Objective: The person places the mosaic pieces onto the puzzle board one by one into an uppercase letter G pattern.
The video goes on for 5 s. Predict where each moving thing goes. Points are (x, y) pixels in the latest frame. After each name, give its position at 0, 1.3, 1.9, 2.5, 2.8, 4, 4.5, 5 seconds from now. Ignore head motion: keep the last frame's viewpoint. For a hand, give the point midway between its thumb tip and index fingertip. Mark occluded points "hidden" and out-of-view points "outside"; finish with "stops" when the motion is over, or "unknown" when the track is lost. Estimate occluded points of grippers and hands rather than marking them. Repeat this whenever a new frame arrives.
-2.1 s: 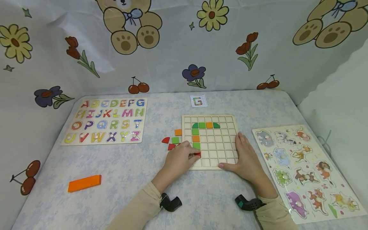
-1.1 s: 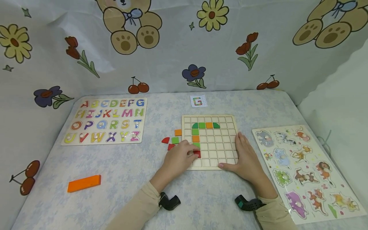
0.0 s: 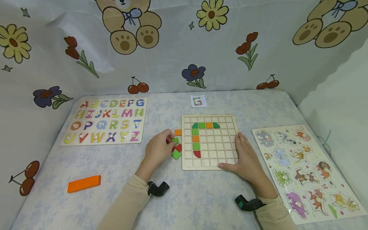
green square mosaic piece: (175, 141) (206, 154) stops
orange square mosaic piece: (178, 132) (178, 132) (178, 132) (178, 132) (178, 133) (183, 133) (212, 154) (214, 155)
left hand: (177, 142) (209, 156) (208, 155) (182, 134) (180, 134) (186, 136) (214, 156) (216, 157)

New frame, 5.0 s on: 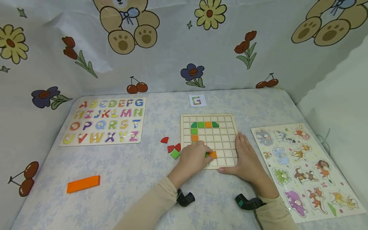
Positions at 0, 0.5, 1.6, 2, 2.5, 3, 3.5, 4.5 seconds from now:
red quarter-circle mosaic piece: (170, 149) (170, 149) (170, 149) (170, 149) (170, 149) (169, 148) (170, 148) (198, 149)
left hand: (216, 156) (215, 155) (176, 149) (172, 152) (172, 151) (171, 151) (171, 151) (199, 153)

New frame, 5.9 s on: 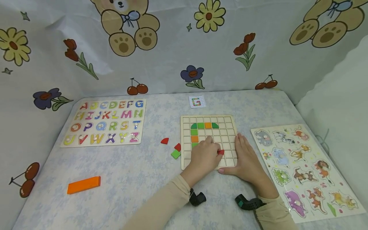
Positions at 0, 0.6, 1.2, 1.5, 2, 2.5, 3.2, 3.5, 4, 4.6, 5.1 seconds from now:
green square mosaic piece: (175, 154) (175, 154) (175, 153) (175, 153) (175, 152) (174, 152) (198, 148) (213, 148) (219, 144) stops
left hand: (223, 154) (221, 154) (193, 150) (178, 153) (177, 155) (177, 156) (200, 150) (215, 149) (221, 145) (221, 149) (211, 142)

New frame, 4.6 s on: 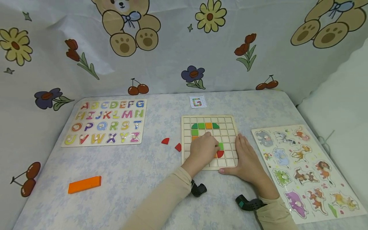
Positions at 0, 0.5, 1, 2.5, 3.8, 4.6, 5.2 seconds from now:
red quarter-circle mosaic piece: (178, 148) (178, 148) (179, 148) (175, 150) (217, 138) stops
left hand: (222, 149) (211, 142) (181, 144) (177, 152) (219, 138) (218, 140) (171, 140)

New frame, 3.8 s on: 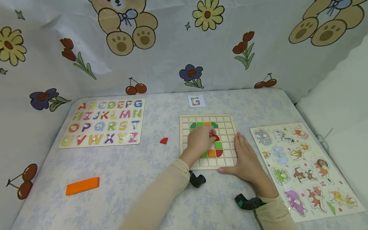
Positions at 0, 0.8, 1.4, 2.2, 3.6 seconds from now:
red quarter-circle mosaic piece: (164, 141) (164, 141) (164, 141) (170, 140) (210, 138)
left hand: (218, 138) (216, 139) (170, 140) (175, 142) (213, 139)

